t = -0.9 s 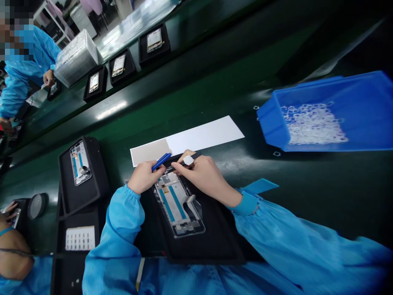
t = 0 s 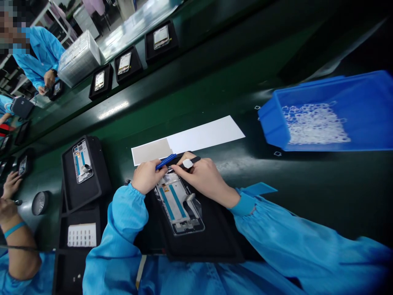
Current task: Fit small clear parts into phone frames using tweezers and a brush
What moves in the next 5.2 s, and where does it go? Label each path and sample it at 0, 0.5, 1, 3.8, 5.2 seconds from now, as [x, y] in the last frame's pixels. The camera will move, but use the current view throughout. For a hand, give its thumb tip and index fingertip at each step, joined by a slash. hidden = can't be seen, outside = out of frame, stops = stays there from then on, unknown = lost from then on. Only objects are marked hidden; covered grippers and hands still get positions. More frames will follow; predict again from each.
black tweezers with white wrap: [187, 164] [218, 168] [275, 149] [229, 183] [214, 184]
blue brush with cream tip: [165, 161] [149, 217] [121, 176] [112, 180] [140, 221]
black tray with phone frame: [187, 213] [187, 213] [159, 152] [116, 114] [116, 114]
black tray with phone frame: [82, 170] [82, 170] [82, 170] [196, 207] [213, 218]
left hand: [165, 168]/[164, 171] [153, 218]/[148, 203] [138, 172]/[126, 160] [124, 177]/[128, 175] [134, 221]/[166, 209]
right hand: [173, 165]/[180, 170] [202, 163]/[199, 164] [259, 137]/[240, 128] [197, 185]/[202, 173] [185, 194]/[187, 179]

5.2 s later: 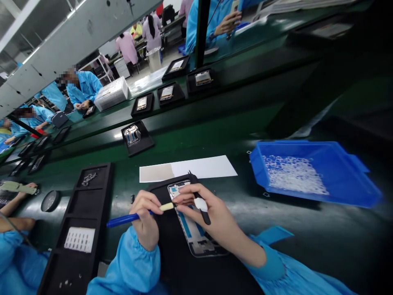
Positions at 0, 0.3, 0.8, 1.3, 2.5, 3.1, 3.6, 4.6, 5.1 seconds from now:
black tweezers with white wrap: [200, 201] [202, 196] [205, 195] [203, 196] [227, 249] [201, 270] [211, 195] stops
blue brush with cream tip: [140, 216] [147, 215] [153, 198] [156, 197] [149, 184] [156, 190] [169, 187] [176, 190] [173, 187]
black tray with phone frame: [196, 234] [196, 234] [196, 234] [196, 234] [196, 225] [189, 238] [200, 240] [196, 238] [196, 238]
left hand: [136, 210]/[161, 215] [154, 202]/[165, 214] [160, 197]/[151, 192] [162, 197]/[153, 190] [161, 185]/[151, 178] [167, 193]/[162, 185] [179, 193]/[178, 183] [187, 194]/[187, 190] [183, 191]/[183, 189]
right hand: [177, 204]/[180, 194] [180, 201]/[182, 187] [184, 201]/[183, 189] [183, 208]/[180, 190] [211, 243]/[198, 235] [198, 271]/[185, 270] [199, 196]/[193, 188] stops

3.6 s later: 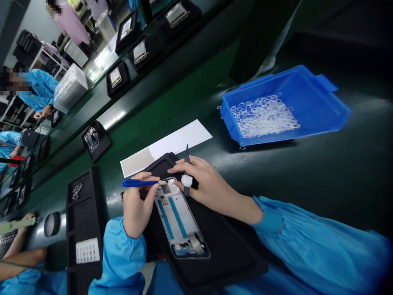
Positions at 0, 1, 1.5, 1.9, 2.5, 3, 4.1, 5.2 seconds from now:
black tweezers with white wrap: [187, 174] [187, 174] [188, 174] [188, 175] [187, 175] [187, 175] [171, 121] [169, 134]
blue brush with cream tip: [144, 183] [151, 183] [148, 181] [148, 180] [151, 178] [154, 182] [148, 158] [154, 161]
left hand: [156, 184]/[151, 176] [163, 183]/[162, 179] [159, 181]/[158, 179] [159, 181]/[158, 177] [161, 180]/[161, 176] [164, 182]/[165, 180] [137, 164]/[151, 154] [142, 164]/[156, 156]
right hand: [176, 179]/[168, 173] [178, 180]/[170, 175] [178, 180]/[171, 175] [178, 180]/[170, 176] [179, 179]/[170, 176] [179, 181]/[171, 177] [159, 119]/[159, 119] [155, 134]/[166, 138]

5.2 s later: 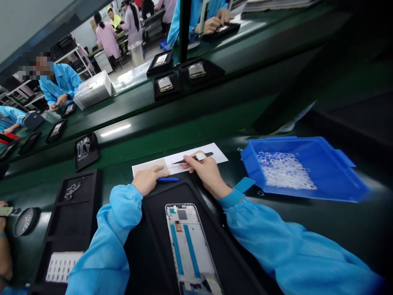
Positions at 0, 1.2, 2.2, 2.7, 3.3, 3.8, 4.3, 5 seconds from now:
black tweezers with white wrap: [194, 158] [220, 204] [219, 210] [259, 224] [271, 198] [221, 189] [204, 189] [205, 191]
blue brush with cream tip: [166, 179] [182, 191] [187, 193] [135, 224] [106, 189] [110, 177] [120, 212] [113, 217]
black tray with phone frame: [192, 244] [192, 244] [192, 244] [192, 244] [147, 172] [116, 144] stops
left hand: [153, 179]/[169, 175] [183, 199]/[178, 203] [185, 203]/[180, 203] [151, 223]/[152, 213] [123, 188]/[118, 176] [117, 180]/[117, 176] [123, 215]/[122, 215] [119, 215]/[121, 210]
right hand: [181, 153]/[188, 160] [199, 198]/[205, 210] [198, 203]/[205, 213] [229, 208]/[232, 216] [249, 182]/[229, 175] [210, 180]/[202, 174] [190, 183]/[187, 178] [192, 186]/[190, 180]

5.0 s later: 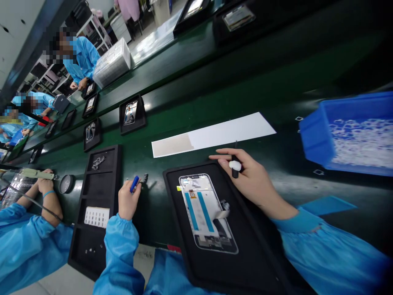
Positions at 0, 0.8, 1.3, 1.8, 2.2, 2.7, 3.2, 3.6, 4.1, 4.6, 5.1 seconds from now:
black tweezers with white wrap: [235, 165] [222, 189] [219, 191] [219, 191] [226, 180] [227, 184] [231, 182] [261, 174] outside [223, 178] [224, 178]
blue brush with cream tip: [134, 185] [184, 212] [164, 226] [166, 225] [157, 189] [158, 194] [167, 204] [161, 181] [167, 180] [177, 171] [187, 173]
left hand: [139, 184]/[141, 181] [181, 187]/[188, 185] [175, 228]/[180, 207] [185, 224]/[183, 206] [171, 185]/[171, 185] [175, 184]/[170, 187] [188, 192]/[182, 191] [172, 177]/[170, 179] [185, 177]/[180, 174] [192, 172]/[187, 170] [202, 173]/[198, 170]
right hand: [219, 159]/[218, 153] [191, 184]/[194, 175] [192, 184]/[190, 175] [195, 183]/[191, 174] [199, 179]/[198, 165] [199, 181]/[202, 170] [206, 179]/[206, 168] [233, 170]/[234, 156] [355, 136]/[346, 127] [219, 175]/[205, 171] [220, 175]/[207, 171]

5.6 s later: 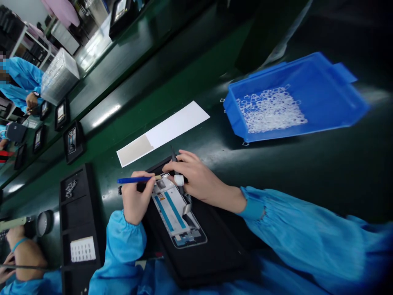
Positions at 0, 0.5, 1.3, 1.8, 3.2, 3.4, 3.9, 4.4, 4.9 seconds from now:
black tweezers with white wrap: [178, 176] [178, 176] [205, 145] [167, 133] [186, 154] [181, 167] stops
blue brush with cream tip: [139, 179] [168, 196] [177, 198] [156, 164] [139, 160] [153, 169] stops
left hand: [153, 177]/[152, 177] [152, 190]/[158, 181] [156, 191]/[161, 183] [142, 167]/[149, 154] [144, 164]/[147, 164] [157, 176]/[158, 181] stops
right hand: [173, 173]/[163, 173] [170, 174]/[163, 175] [191, 141]/[179, 137] [156, 137]/[161, 139] [166, 155]/[178, 158] [163, 170]/[174, 174] stops

